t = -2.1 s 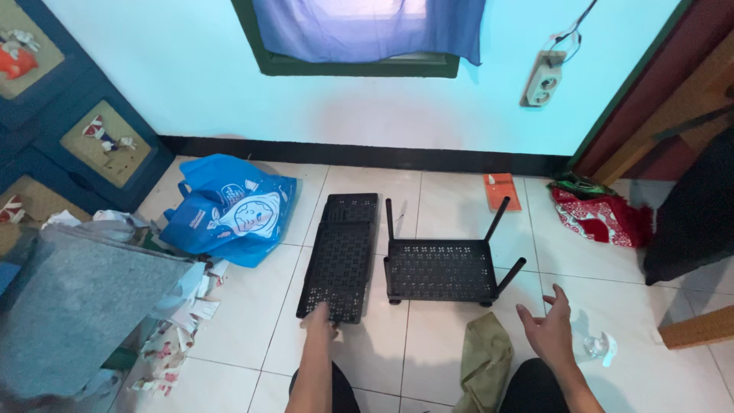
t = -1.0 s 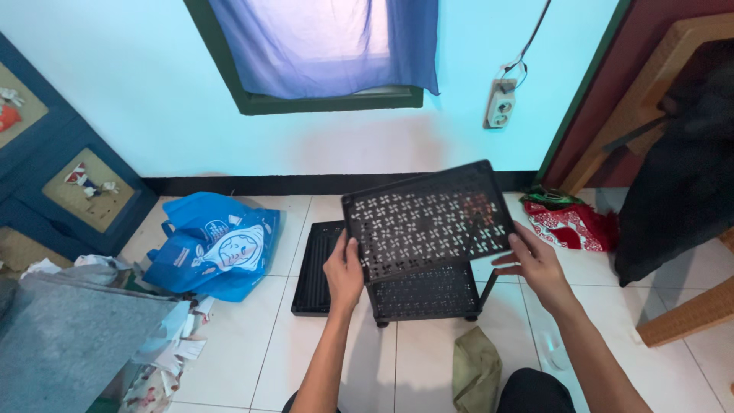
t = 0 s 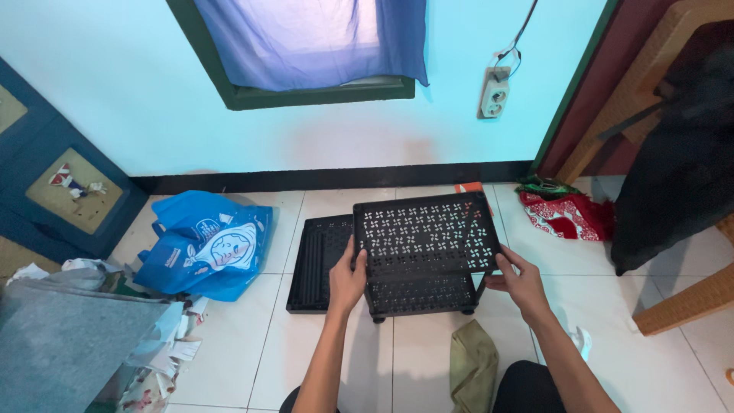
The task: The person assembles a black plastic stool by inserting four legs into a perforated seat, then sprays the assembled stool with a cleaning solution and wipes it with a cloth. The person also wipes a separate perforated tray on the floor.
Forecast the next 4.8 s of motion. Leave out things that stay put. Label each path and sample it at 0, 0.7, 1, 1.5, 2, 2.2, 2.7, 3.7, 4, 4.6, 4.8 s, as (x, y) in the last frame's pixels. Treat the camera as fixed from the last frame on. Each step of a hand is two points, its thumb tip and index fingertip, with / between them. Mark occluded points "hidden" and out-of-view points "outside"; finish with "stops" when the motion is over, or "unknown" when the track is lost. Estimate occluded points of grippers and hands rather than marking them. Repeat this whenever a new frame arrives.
left hand: (365, 248)/(351, 232) (360, 269)/(356, 257) (363, 274)/(356, 256) (361, 275)/(356, 259) (360, 273)/(368, 277) (360, 269)/(369, 272) (362, 271)/(363, 267) (359, 233)/(343, 227) (362, 221)/(358, 217) (357, 220)/(355, 220) (358, 217)/(356, 218)
right hand: (499, 257)/(498, 247) (498, 256)/(496, 251) (499, 256)/(495, 251) (500, 257)/(497, 255) (498, 257)/(493, 259) (498, 258)/(492, 261) (499, 257)/(493, 259) (497, 250)/(493, 250) (476, 205)/(484, 193) (466, 206)/(475, 206) (468, 208)/(476, 205)

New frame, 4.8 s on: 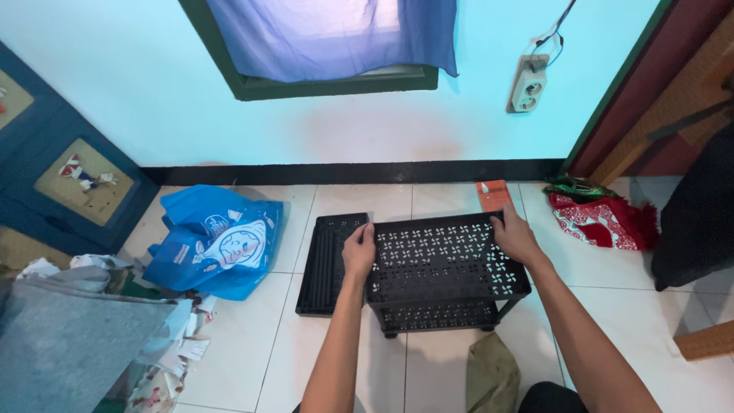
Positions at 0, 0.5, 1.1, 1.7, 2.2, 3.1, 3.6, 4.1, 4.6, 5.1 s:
left hand: (370, 225)/(368, 224) (382, 234)/(370, 226) (379, 237)/(368, 228) (381, 238)/(368, 228) (382, 234)/(371, 224) (398, 210)/(386, 198) (401, 226)/(388, 194) (404, 250)/(390, 224) (395, 201)/(384, 187) (380, 272)/(356, 243)
right hand: (493, 218)/(501, 214) (488, 245)/(513, 213) (491, 239)/(521, 212) (476, 193)/(492, 179) (496, 263)/(509, 226) (499, 264)/(510, 226) (498, 262)/(510, 226) (499, 261)/(510, 224) (497, 260)/(508, 223) (492, 264)/(503, 226)

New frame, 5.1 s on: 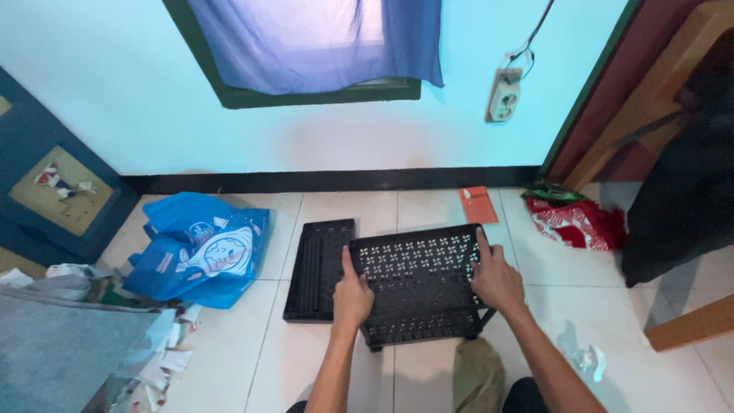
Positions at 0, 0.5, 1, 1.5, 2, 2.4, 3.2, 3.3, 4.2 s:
left hand: (364, 277)/(341, 248) (365, 275)/(343, 242) (362, 280)/(341, 249) (361, 279)/(339, 248) (368, 273)/(340, 243) (370, 270)/(343, 240) (330, 303)/(319, 297) (331, 304)/(320, 298) (336, 254)/(328, 245)
right hand: (472, 266)/(481, 230) (465, 245)/(494, 216) (464, 261)/(492, 228) stops

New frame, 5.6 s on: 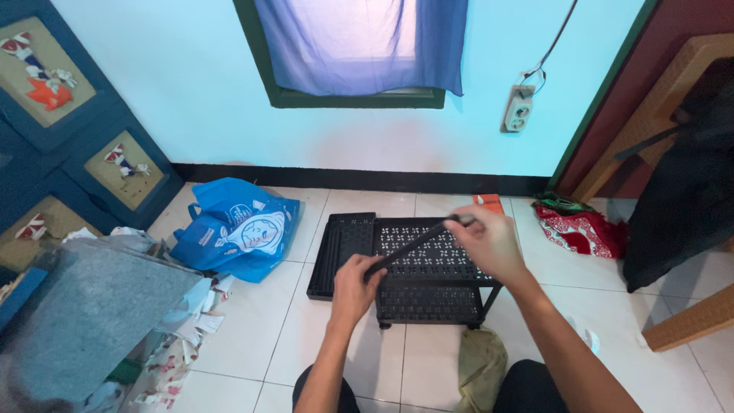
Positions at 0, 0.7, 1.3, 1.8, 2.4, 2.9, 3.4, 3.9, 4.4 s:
black plastic leg tube: (413, 244) (366, 243) (368, 239) (368, 248) (369, 250) (369, 243) stops
left hand: (383, 269)/(380, 257) (379, 271)/(367, 264) (379, 269)/(370, 264) (378, 271)/(367, 266) (380, 270)/(368, 268) (380, 270)/(371, 267) (379, 270)/(370, 267) (359, 273)/(364, 265) (348, 288)/(340, 283)
right hand: (450, 224)/(453, 217) (358, 220)/(361, 207) (296, 147)/(297, 83) (300, 203)/(309, 165) (309, 203)/(313, 172) (365, 226)/(353, 215) (366, 253)/(376, 200) (423, 291)/(423, 252) (423, 289)/(421, 248)

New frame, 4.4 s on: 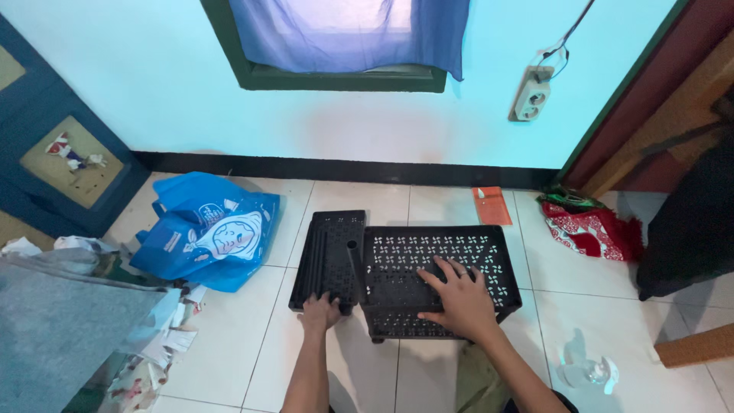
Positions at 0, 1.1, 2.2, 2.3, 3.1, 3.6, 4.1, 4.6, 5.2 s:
black plastic leg tube: hidden (292, 230) (535, 245) (542, 250) (544, 274) (541, 283) (547, 281) (551, 270) (550, 283)
left hand: (335, 299)/(327, 292) (320, 268)/(310, 260) (500, 309)/(501, 281) (511, 308)/(511, 284) (524, 313)/(519, 293) (530, 310)/(520, 299) stops
right hand: (421, 318)/(419, 269) (422, 315)/(420, 267) (534, 256)/(541, 217) (542, 248)/(546, 216) (552, 251)/(559, 228) (553, 253)/(552, 222) (556, 257)/(560, 233) (639, 99)/outside (515, 180)/(538, 130)

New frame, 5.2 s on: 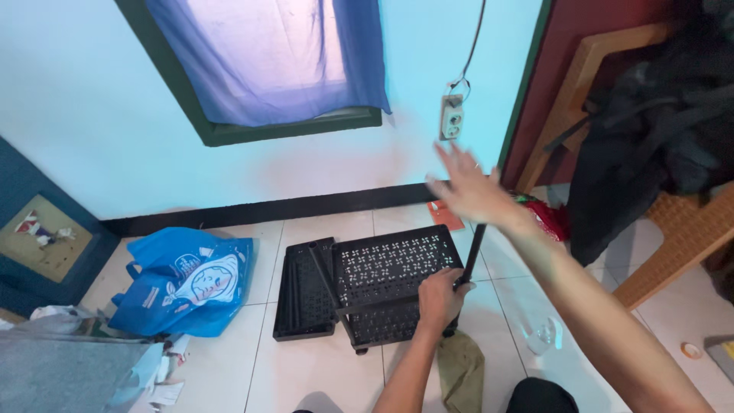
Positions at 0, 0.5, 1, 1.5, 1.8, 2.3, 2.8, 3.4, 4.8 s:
black perforated shelf tray: (398, 266) (398, 266) (398, 266) (398, 266) (398, 266) (398, 266) (403, 250) (399, 257) (392, 253)
black wheeled rack base with legs: (390, 322) (390, 322) (390, 322) (390, 322) (390, 322) (390, 322) (406, 305) (411, 320) (406, 315)
black plastic leg tube: (326, 279) (326, 279) (326, 279) (326, 279) (326, 279) (326, 279) (364, 265) (466, 243) (460, 236)
black plastic leg tube: (474, 250) (469, 259) (467, 250) (467, 250) (467, 250) (467, 250) (477, 211) (389, 170) (382, 163)
black plastic leg tube: hidden hidden hidden hidden (289, 295) (287, 277) (269, 250) (376, 272) (390, 275)
left hand: (474, 285)/(464, 272) (455, 294)/(447, 282) (317, 329)/(310, 324) (314, 318)/(313, 318) (320, 321)/(310, 319) (311, 306)/(305, 308) (311, 287)/(303, 284) (396, 308)/(389, 298) (395, 307)/(391, 295)
right hand: (429, 176)/(440, 140) (429, 216)/(441, 180) (428, 223)/(432, 201) (421, 222)/(427, 201) (420, 224)/(426, 203) (446, 280)/(467, 269) (397, 280)/(426, 279) (428, 249)/(422, 237) (473, 209)/(447, 232)

